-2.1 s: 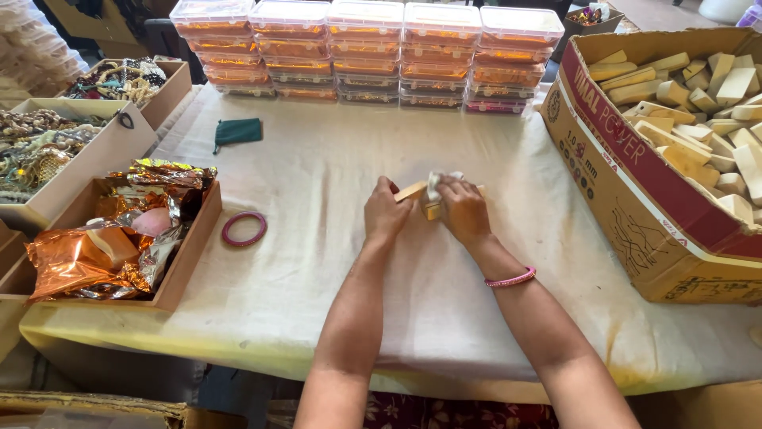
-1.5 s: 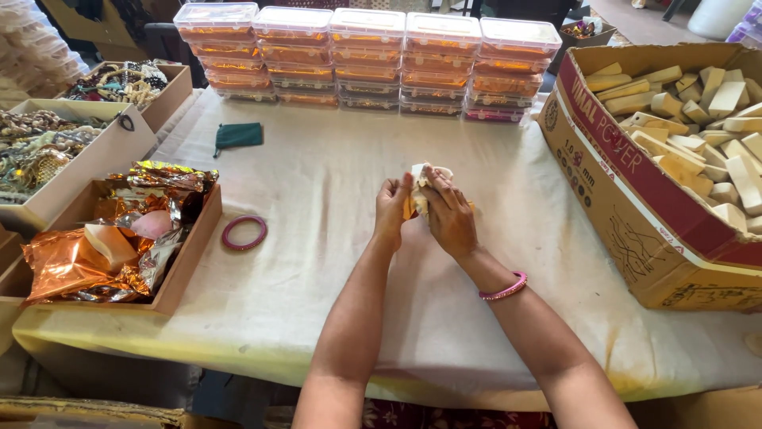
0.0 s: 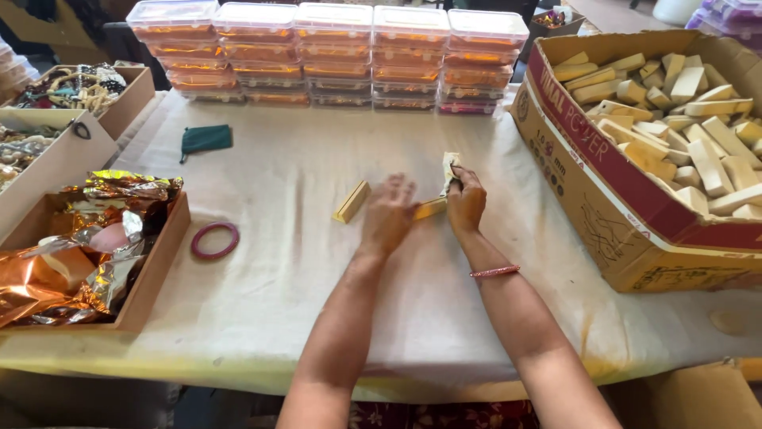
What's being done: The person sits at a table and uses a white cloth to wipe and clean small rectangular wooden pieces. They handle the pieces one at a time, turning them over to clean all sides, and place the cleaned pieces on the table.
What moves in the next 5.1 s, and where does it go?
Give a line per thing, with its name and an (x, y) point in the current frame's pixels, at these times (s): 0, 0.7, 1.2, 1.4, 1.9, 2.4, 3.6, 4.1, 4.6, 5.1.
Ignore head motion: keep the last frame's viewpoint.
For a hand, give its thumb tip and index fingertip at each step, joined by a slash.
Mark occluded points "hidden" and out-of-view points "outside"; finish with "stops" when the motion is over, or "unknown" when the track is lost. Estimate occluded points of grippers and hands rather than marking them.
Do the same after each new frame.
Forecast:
white cloth: (450, 170) (400, 189) (391, 186) (417, 170) (404, 170) (407, 173) (430, 177) (439, 177) (434, 180) (422, 197)
small rectangular wooden piece: (351, 201) (351, 201) (351, 201) (351, 201) (351, 201) (351, 201) (351, 201) (351, 201) (372, 178) (389, 159)
small rectangular wooden piece: (430, 209) (406, 177) (385, 176) (402, 209) (393, 208) (394, 206) (416, 196) (425, 192) (424, 181) (433, 163)
left hand: (420, 204)/(413, 181) (385, 183)/(401, 176) (371, 179)/(389, 167) (391, 177)/(415, 180) (370, 175)/(406, 170) (372, 178)/(402, 171) (417, 182)/(420, 172) (419, 186)/(425, 177) (399, 178)/(390, 167) (388, 169)/(378, 160)
right hand: (457, 180)/(454, 167) (398, 213)/(393, 206) (400, 208)/(388, 198) (415, 196)/(406, 179) (398, 204)/(397, 183) (402, 205)/(400, 186) (426, 179)/(428, 168) (438, 173)/(433, 178) (428, 185)/(429, 181) (429, 203)/(420, 189)

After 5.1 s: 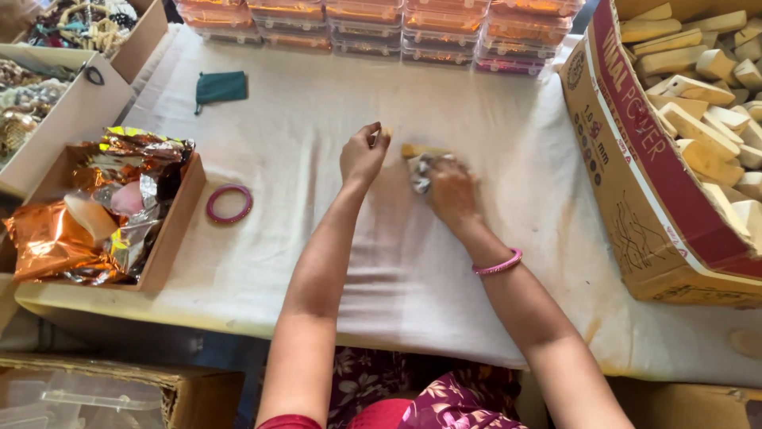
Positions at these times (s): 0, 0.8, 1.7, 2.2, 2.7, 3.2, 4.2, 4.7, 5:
white cloth: (421, 173) (425, 121) (399, 136) (412, 124) (422, 118) (431, 114) (435, 116) (422, 138) (396, 146)
small rectangular wooden piece: (380, 135) (401, 155) (388, 153) (393, 151) (396, 151) (401, 150) (404, 144) (385, 134) (396, 126)
left hand: (387, 136)/(378, 124) (372, 124)/(414, 129) (364, 118)/(408, 119) (367, 120)/(411, 123) (370, 119)/(417, 124) (404, 132)/(418, 123) (405, 132)/(415, 125) (383, 130)/(385, 107) (388, 127)/(397, 112)
right hand: (429, 180)/(420, 164) (420, 147)/(417, 132) (400, 164)/(397, 155) (407, 152)/(407, 139) (413, 143)/(413, 128) (421, 137)/(424, 120) (431, 139)/(433, 125) (430, 157)/(423, 146) (415, 156)/(407, 147)

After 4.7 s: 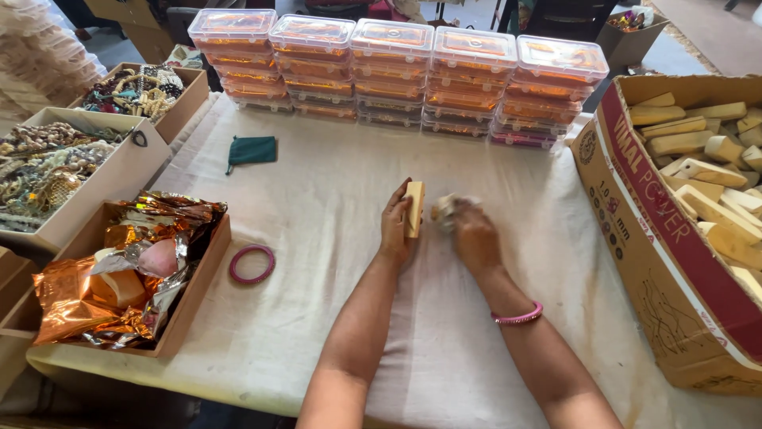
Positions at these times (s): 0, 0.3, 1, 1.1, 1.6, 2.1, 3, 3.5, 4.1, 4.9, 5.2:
white cloth: (446, 210) (422, 219) (428, 206) (420, 222) (444, 210) (454, 190) (434, 211) (422, 222) (435, 224) (434, 212) (426, 219)
small rectangular wooden piece: (413, 209) (425, 202) (423, 229) (424, 206) (415, 212) (435, 225) (420, 226) (422, 206) (423, 227) (421, 230) (418, 223)
left hand: (409, 201)/(410, 180) (413, 199)/(422, 184) (400, 192)/(432, 189) (390, 191)/(422, 184) (410, 203)/(407, 185) (415, 194)/(448, 198) (413, 192)/(431, 188) (381, 192)/(421, 186) (397, 193)/(437, 196) (398, 194)/(439, 194) (392, 194)/(430, 189)
right hand: (454, 229)/(447, 218) (441, 229)/(434, 221) (438, 223)/(432, 215) (423, 241)/(413, 234) (448, 228)/(440, 218) (443, 221)/(443, 199) (433, 231)/(429, 220) (422, 243)/(407, 232) (427, 236)/(431, 221) (432, 239)/(421, 221) (432, 238)/(422, 222)

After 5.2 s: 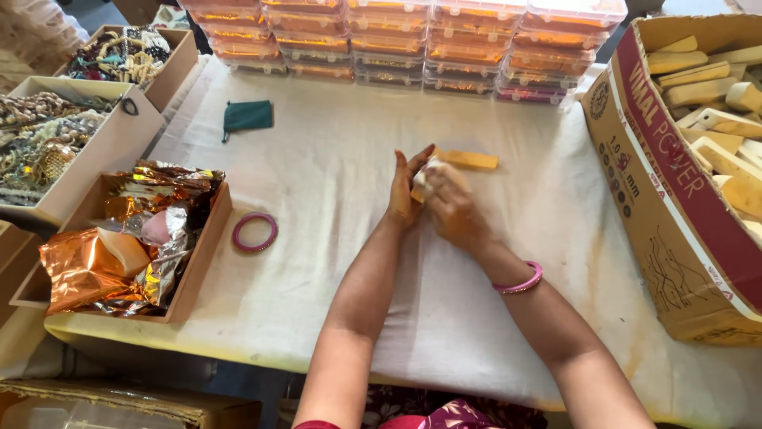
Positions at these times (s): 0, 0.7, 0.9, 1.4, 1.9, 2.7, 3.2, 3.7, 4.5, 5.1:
white cloth: (430, 178) (430, 179) (438, 174) (431, 179) (427, 182) (451, 162) (475, 172) (455, 186) (491, 168) (483, 157)
small rectangular wooden piece: (421, 184) (431, 167) (426, 178) (435, 162) (436, 161) (428, 184) (450, 178) (446, 172) (450, 192) (411, 178)
left hand: (394, 153)/(434, 147) (398, 150)/(432, 144) (401, 148)/(437, 144) (406, 147)/(434, 143) (400, 147)/(437, 142) (407, 148)/(446, 147) (447, 166)/(456, 161) (441, 165)/(444, 148) (459, 182)/(463, 165) (440, 169)/(435, 154)
right hand: (437, 198)/(426, 181) (429, 202)/(416, 177) (445, 191)/(442, 161) (439, 194)/(426, 177) (428, 202)/(417, 193) (445, 184)/(442, 160) (487, 163)/(491, 146) (449, 175)/(455, 164) (485, 161)/(511, 145) (481, 166)/(484, 141)

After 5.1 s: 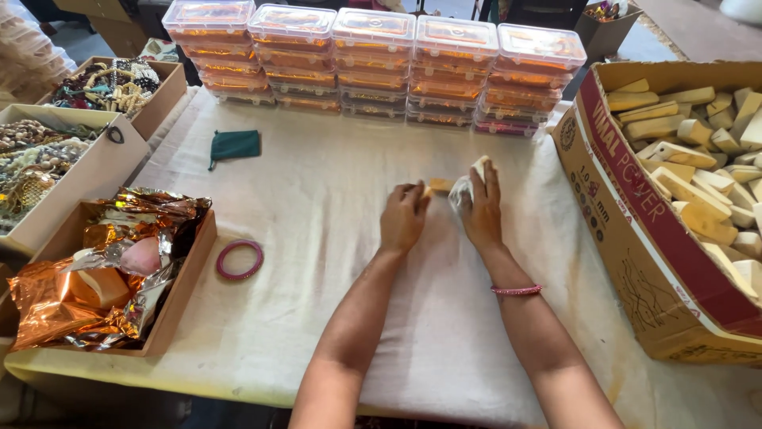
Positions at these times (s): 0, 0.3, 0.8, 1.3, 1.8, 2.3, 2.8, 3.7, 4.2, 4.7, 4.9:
white cloth: (468, 185) (456, 198) (444, 215) (470, 194) (460, 189) (441, 190) (443, 192) (423, 216) (433, 210) (432, 208) (420, 220)
small rectangular wooden piece: (401, 208) (380, 202) stops
small rectangular wooden piece: (442, 186) (442, 181) (431, 191) (443, 222) (425, 196) (419, 212) (418, 216) (410, 212) (403, 219) (416, 214) (414, 207)
left hand: (428, 197)/(422, 182) (424, 196)/(424, 183) (413, 188)/(403, 172) (444, 196)/(428, 196) (433, 193)/(425, 180) (423, 192)/(434, 179) (422, 198)/(434, 182) (386, 183)/(427, 179) (384, 185)/(424, 182) (381, 184)/(424, 181) (376, 182)/(411, 172)
right hand: (466, 193)/(468, 169) (449, 208)/(463, 184) (439, 224)/(441, 208) (462, 203)/(467, 184) (448, 201)/(452, 184) (434, 211)/(432, 187) (431, 214)/(427, 193) (420, 225)/(414, 214) (422, 226)/(417, 208) (425, 220)/(423, 201) (423, 234)/(417, 214)

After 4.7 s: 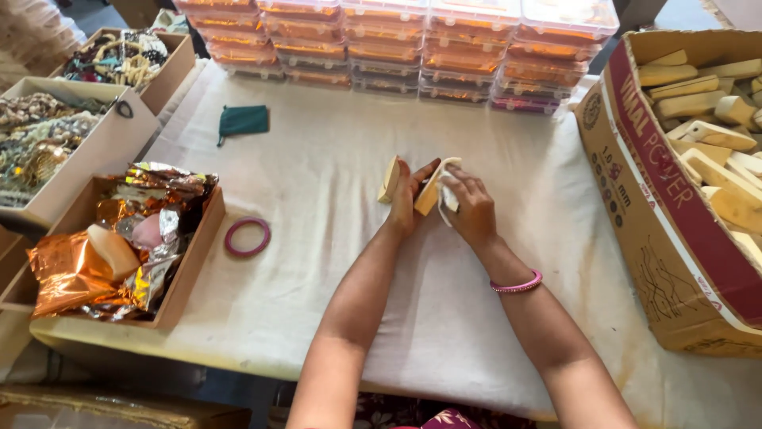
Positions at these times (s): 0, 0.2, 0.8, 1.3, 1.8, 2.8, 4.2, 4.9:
white cloth: (449, 187) (436, 199) (424, 209) (431, 215) (431, 215) (426, 220) (452, 174) (463, 175)
small rectangular wooden piece: (430, 188) (425, 183) (432, 176) (442, 178) (442, 177) (428, 175) (437, 195) (443, 200)
left hand: (398, 161)/(442, 160) (393, 159)/(430, 150) (395, 155)/(437, 154) (432, 168)/(444, 160) (430, 168)/(442, 163) (418, 161)/(424, 147) (431, 159)/(453, 160) (449, 173)/(457, 162)
right hand: (440, 200)/(440, 179) (438, 214)/(433, 193) (429, 225)/(419, 206) (428, 223)/(425, 207) (428, 222)/(424, 204) (427, 230)/(420, 211) (451, 197)/(440, 180) (461, 196)/(451, 175)

